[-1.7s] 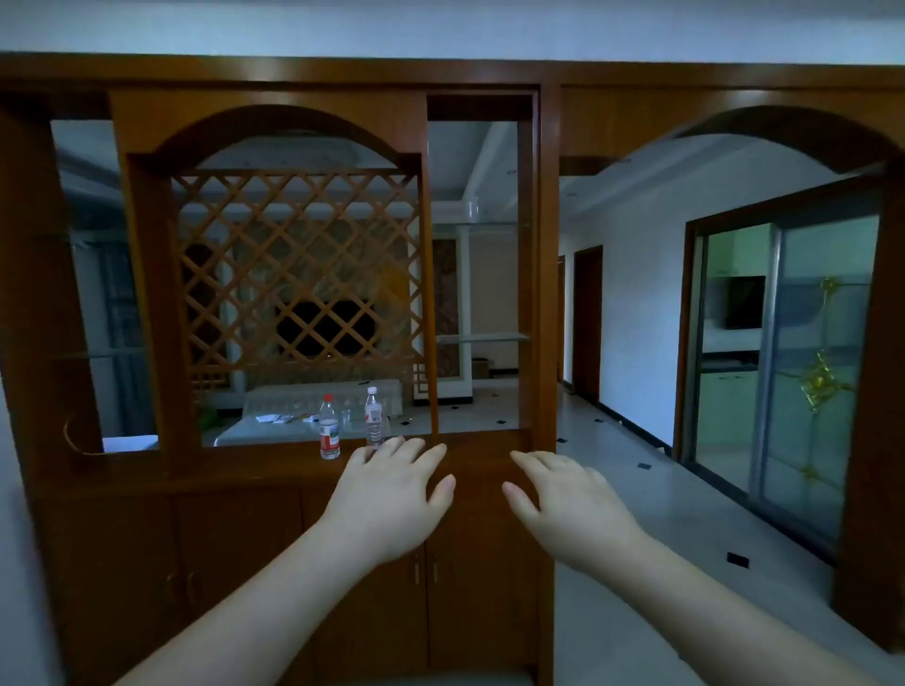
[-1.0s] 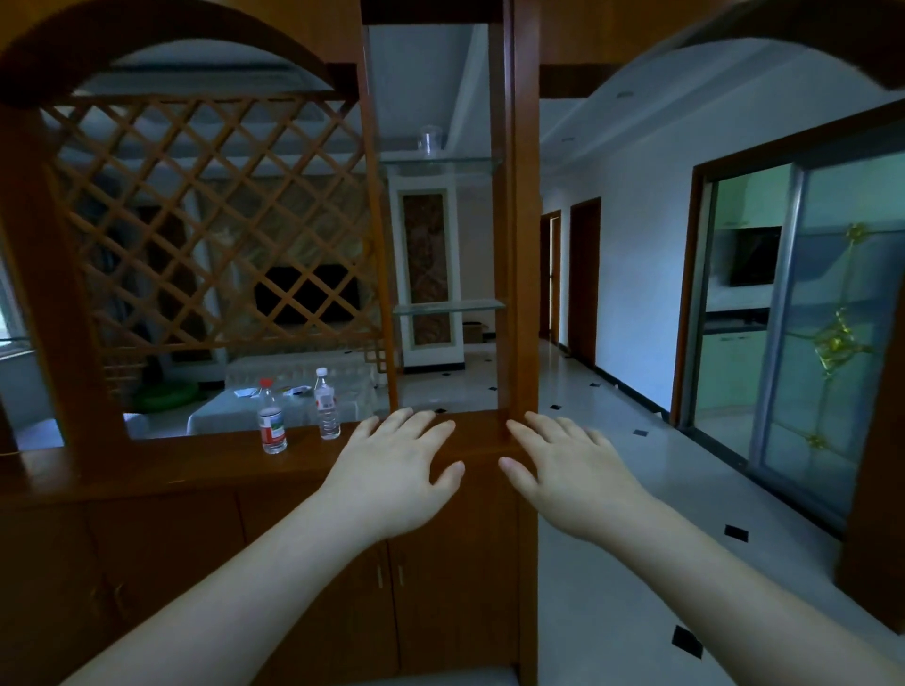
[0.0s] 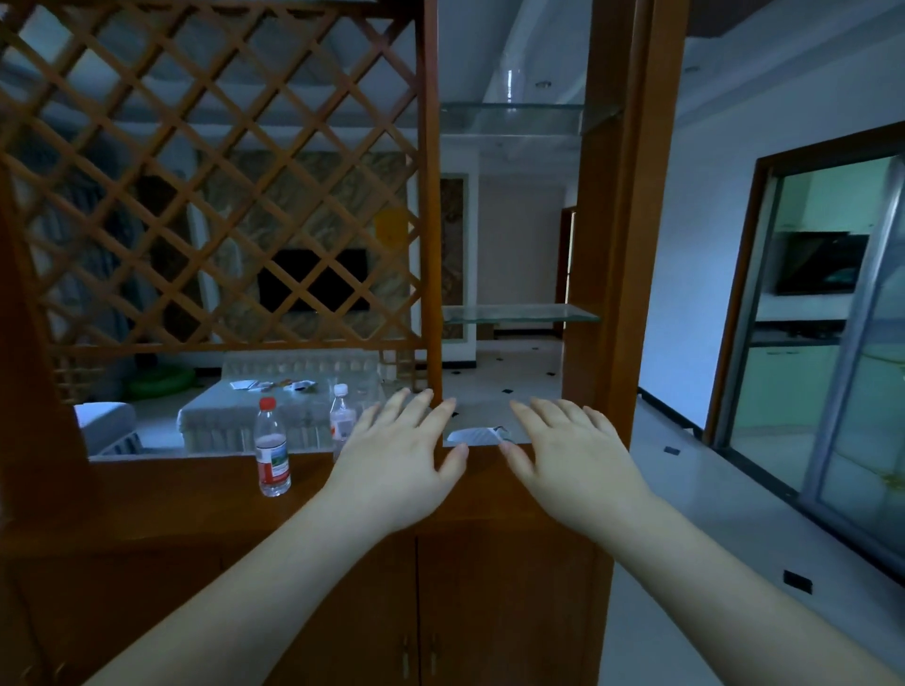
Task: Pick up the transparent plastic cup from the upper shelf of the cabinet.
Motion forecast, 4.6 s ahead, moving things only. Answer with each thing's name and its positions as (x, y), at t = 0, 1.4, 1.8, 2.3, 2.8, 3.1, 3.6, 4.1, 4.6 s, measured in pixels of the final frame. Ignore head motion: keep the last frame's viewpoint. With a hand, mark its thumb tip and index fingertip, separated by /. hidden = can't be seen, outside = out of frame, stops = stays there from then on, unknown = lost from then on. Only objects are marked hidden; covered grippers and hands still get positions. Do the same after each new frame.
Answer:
transparent plastic cup: (511, 89) (511, 89) (511, 89) (511, 89) (511, 89) (514, 81) (510, 78) (519, 66) (522, 144)
left hand: (467, 438)/(455, 384) (493, 268)/(494, 247) (490, 222)/(491, 200) (510, 151)/(509, 127) (509, 96)/(501, 60) (504, 94)/(488, 59) (503, 95)/(486, 61) (496, 64)/(493, 68) (514, 147)/(523, 155)
right hand: (500, 438)/(510, 395) (510, 270)/(512, 251) (498, 217)/(501, 195) (517, 134)/(516, 115) (523, 73)/(538, 46) (508, 61)/(536, 57) (492, 56)/(512, 63) (513, 41)/(523, 40) (519, 121)/(523, 109)

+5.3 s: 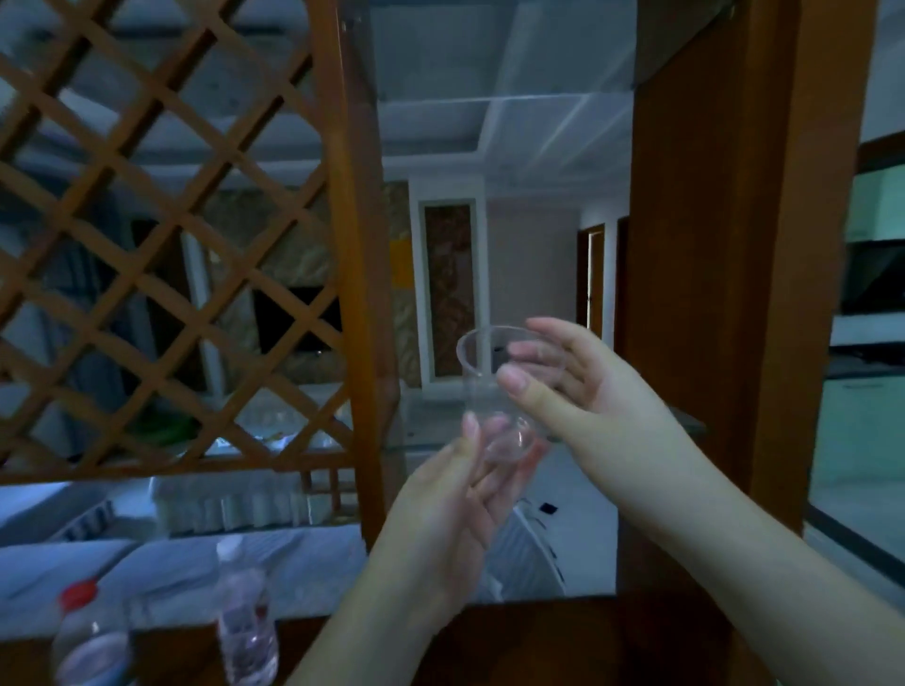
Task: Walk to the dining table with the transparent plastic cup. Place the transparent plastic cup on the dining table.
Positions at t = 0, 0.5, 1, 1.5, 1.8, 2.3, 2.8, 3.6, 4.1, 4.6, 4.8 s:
transparent plastic cup: (503, 392) (464, 597) outside hidden hidden hidden hidden hidden hidden hidden hidden
left hand: (476, 413)/(516, 416) (427, 588)/(474, 593) outside unknown
right hand: (511, 381)/(524, 308) (425, 645)/(479, 519) outside unknown

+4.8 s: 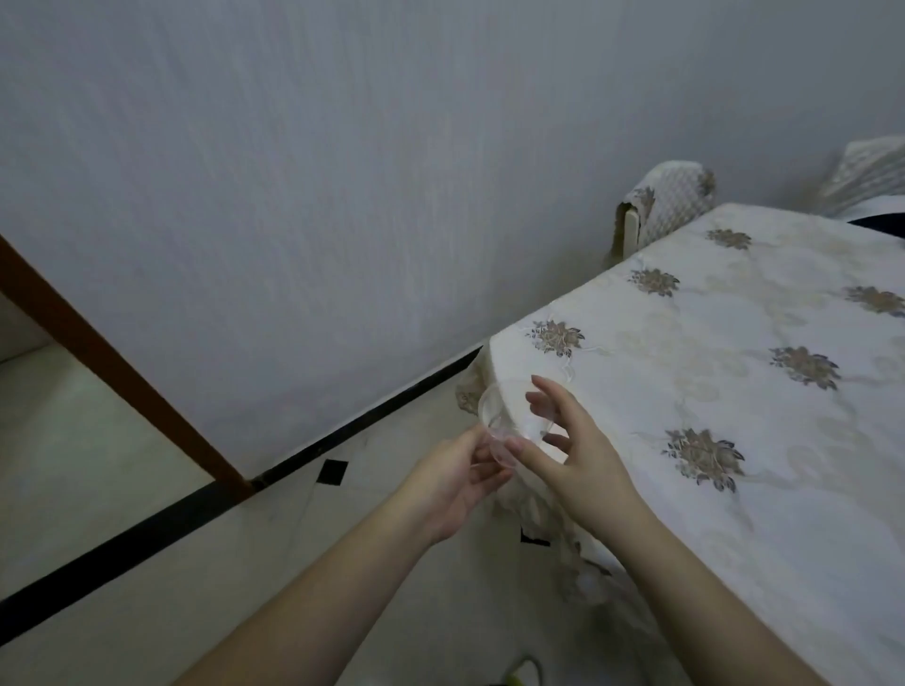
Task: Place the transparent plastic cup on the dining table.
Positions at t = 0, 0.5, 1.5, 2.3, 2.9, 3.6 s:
transparent plastic cup: (515, 419) (539, 319) (557, 263) (604, 282) (612, 287) (612, 290)
left hand: (493, 431)/(513, 442) (523, 334)/(533, 344) (546, 288)/(555, 286) (592, 293)/(597, 290) (601, 294)/(612, 290) (590, 289)/(598, 295)
right hand: (507, 437)/(527, 374) (531, 329)/(553, 293) (541, 258)/(577, 246) (590, 277)/(623, 279) (599, 286)/(633, 288) (602, 288)/(643, 290)

